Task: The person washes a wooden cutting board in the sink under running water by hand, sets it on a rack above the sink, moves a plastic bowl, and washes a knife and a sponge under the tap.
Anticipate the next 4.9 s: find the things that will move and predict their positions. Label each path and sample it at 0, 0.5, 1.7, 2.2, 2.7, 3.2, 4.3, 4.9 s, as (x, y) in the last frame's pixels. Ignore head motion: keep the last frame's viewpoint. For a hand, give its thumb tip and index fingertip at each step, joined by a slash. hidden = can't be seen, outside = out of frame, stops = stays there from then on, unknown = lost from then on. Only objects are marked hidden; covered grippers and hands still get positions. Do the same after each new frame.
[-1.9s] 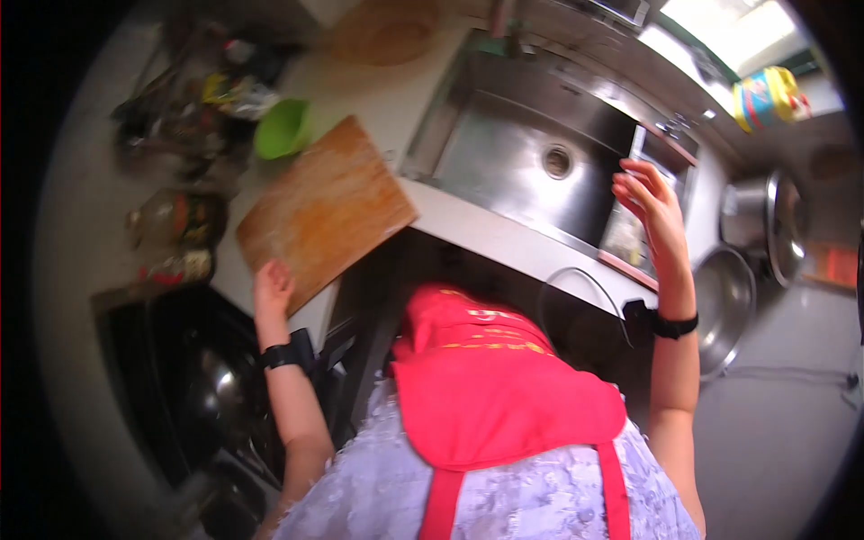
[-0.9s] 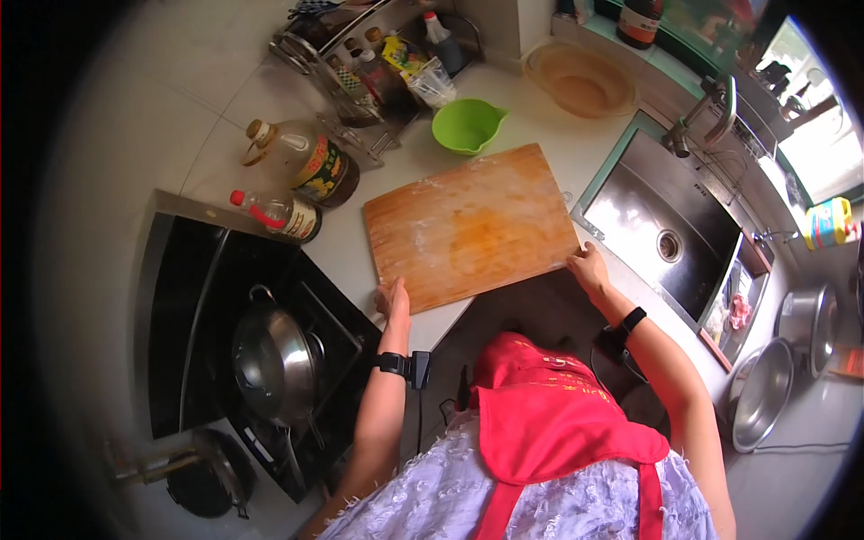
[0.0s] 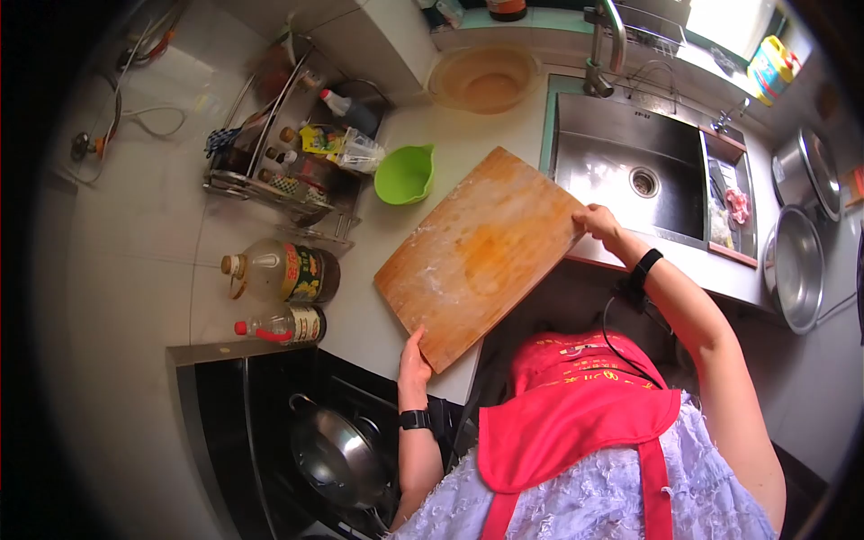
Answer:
wooden cutting board: (481, 255) (470, 229) (476, 214) (483, 221) (499, 211) (483, 209) (564, 168) (559, 173)
whitish mesh scrubbing cloth: (720, 224) (720, 224) (720, 224) (720, 224) (720, 224) (720, 224) (720, 224) (711, 167)
left hand: (419, 324)/(429, 322) (404, 304)/(415, 310) (405, 283)/(418, 294) (413, 280)/(426, 280) (434, 274)/(446, 272) (456, 274)/(452, 256) (537, 167)/(533, 151) (522, 178)/(524, 165)
right hand: (570, 208)/(575, 216) (527, 265)/(520, 239) (615, 250)/(606, 222) (672, 163)/(668, 166) (626, 169)/(623, 179) (584, 165)/(586, 172) (725, 216)/(720, 210) (720, 180)/(718, 168)

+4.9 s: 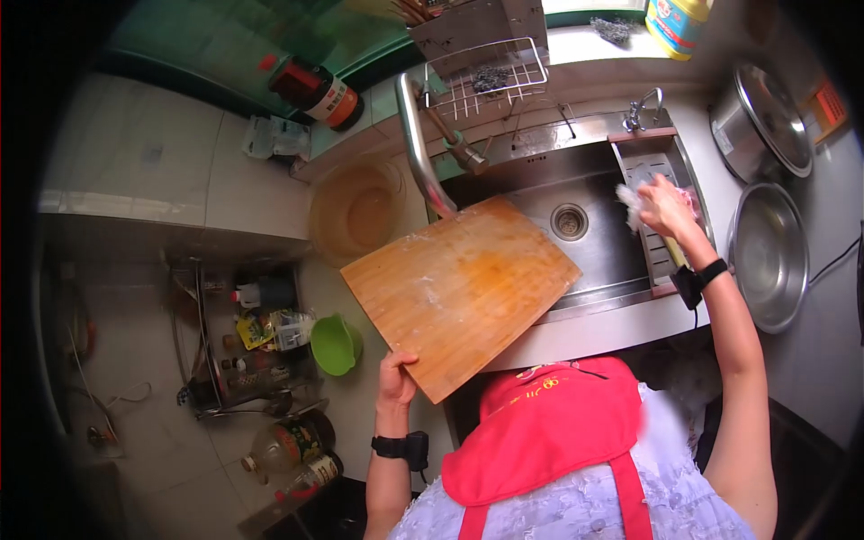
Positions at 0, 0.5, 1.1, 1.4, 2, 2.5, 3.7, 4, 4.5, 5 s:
wooden cutting board: (462, 292) (451, 296) (470, 286) (502, 268) (540, 250) (530, 254) (481, 281) (472, 285) stops
whitish mesh scrubbing cloth: (632, 204) (470, 158) (479, 167) (530, 189) (472, 212) (495, 234) (536, 251) (452, 292) (510, 222) (478, 254)
left hand: (413, 357)/(415, 328) (402, 362)/(403, 334) (421, 342)/(423, 312) (454, 309)/(461, 285) (488, 287)/(498, 267) (474, 287)/(481, 268) (431, 338)/(432, 305) (421, 348)/(423, 316) (418, 360)/(422, 336) (420, 352)/(427, 338)
right hand: (647, 216)/(642, 197) (484, 162)/(479, 154) (499, 173)/(489, 158) (539, 202)/(537, 184) (484, 240)/(463, 205) (496, 261)/(489, 226) (528, 270)/(525, 247) (467, 323)/(449, 294) (499, 245)/(498, 222) (479, 287)/(466, 261)

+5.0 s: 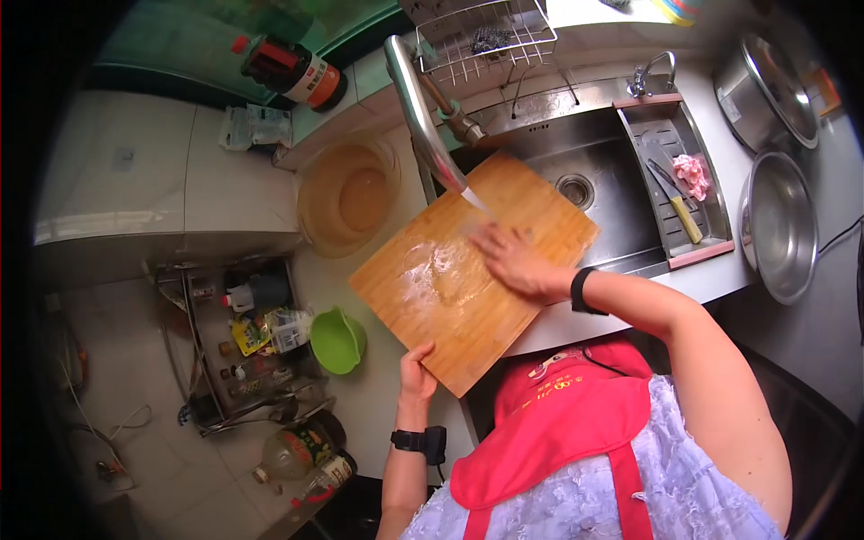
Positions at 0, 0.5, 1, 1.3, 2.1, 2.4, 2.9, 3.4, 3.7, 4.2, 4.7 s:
whitish mesh scrubbing cloth: (483, 232) (488, 253) (488, 253) (488, 253) (488, 253) (474, 239) (513, 209) (544, 198) (444, 284) (590, 214) (542, 234)
left hand: (429, 343)/(436, 327) (428, 343)/(437, 327) (429, 345)/(437, 329) (429, 345)/(436, 328) (428, 344)/(436, 327) (414, 336)/(423, 328) (407, 334)/(411, 325) (405, 331)/(407, 324) (403, 331)/(414, 323) (404, 332)/(413, 325) (402, 327)/(407, 320)
right hand: (489, 268)/(472, 240) (491, 120)/(491, 119) (485, 112)/(478, 124) (483, 109)/(478, 123) (482, 112)/(479, 121) (475, 250)/(462, 233) (504, 228)/(503, 201) (539, 212)/(539, 187) (446, 313)/(432, 286) (573, 225)/(585, 203) (543, 249)/(537, 224)

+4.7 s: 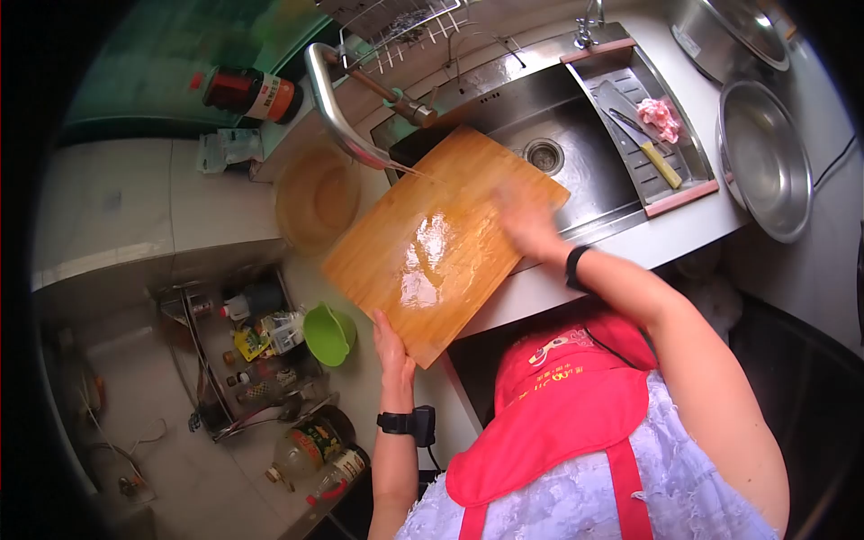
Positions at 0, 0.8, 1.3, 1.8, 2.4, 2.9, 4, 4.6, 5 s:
whitish mesh scrubbing cloth: (510, 202) (504, 150) (450, 204) (406, 257) (425, 206) (514, 144) (433, 274) (440, 271) (527, 157)
right hand: (508, 215)/(498, 191) (481, 169)/(479, 149) (443, 212)/(429, 193) (399, 280)/(379, 262) (418, 230)/(401, 212) (498, 160)/(497, 136) (446, 310)/(422, 282) (446, 303)/(426, 273) (514, 177)/(513, 149)

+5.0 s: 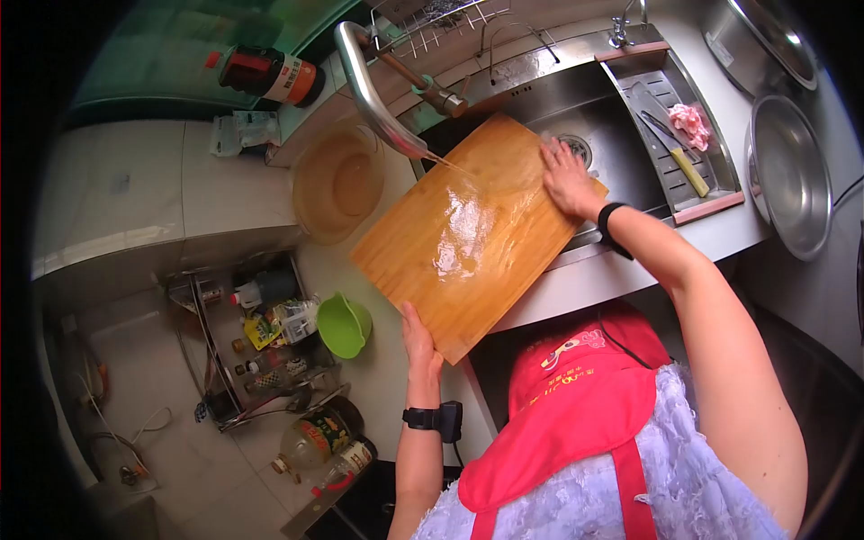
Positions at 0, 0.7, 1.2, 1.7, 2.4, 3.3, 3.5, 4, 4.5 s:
wooden cutting board: (477, 236) (477, 240) (465, 252) (464, 265) (458, 276) stops
whitish mesh scrubbing cloth: (556, 154) (550, 144) (464, 159) hidden hidden hidden hidden hidden hidden
left hand: (403, 303)/(414, 298) (407, 311)/(416, 303) (399, 334)/(412, 328) (397, 357)/(405, 352) (396, 366)/(405, 362) (405, 365)/(413, 360) (403, 366)/(412, 360) (399, 365)/(407, 358) (391, 359)/(401, 353)
right hand: (545, 173)/(544, 145) (540, 167)/(532, 143) (471, 188)/(458, 162) (492, 153)/(502, 154) (481, 178)/(494, 170) (522, 178)/(538, 189) (488, 162)/(505, 177) (528, 190)/(545, 195) (537, 199)/(550, 197)

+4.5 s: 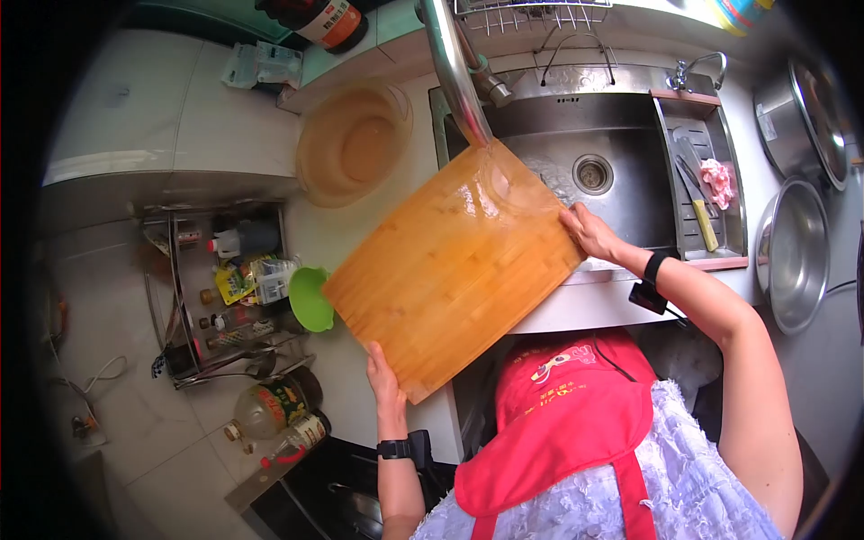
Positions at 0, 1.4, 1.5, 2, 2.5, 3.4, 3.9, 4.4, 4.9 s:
wooden cutting board: (454, 267) (511, 270) (524, 269) (552, 264) (548, 264) (604, 231) (602, 229) (598, 210) (601, 206)
whitish mesh scrubbing cloth: hidden hidden hidden hidden hidden (510, 155) (518, 156) (499, 196) (509, 192)
left hand: (371, 344)/(381, 337) (419, 309)/(410, 299) (431, 302)/(425, 291) (460, 285)/(460, 279) (452, 281)/(450, 272) (523, 247)/(516, 240) (510, 241)/(511, 240) (459, 195)/(494, 201) (480, 186)/(496, 194)
right hand: (558, 212)/(568, 213) (560, 145)/(572, 153) (554, 152)/(566, 160) (520, 184)/(532, 172) (521, 175)/(538, 170) (498, 164)/(513, 146) (524, 168)/(519, 138) (511, 240)/(494, 210) (508, 240)/(498, 208)

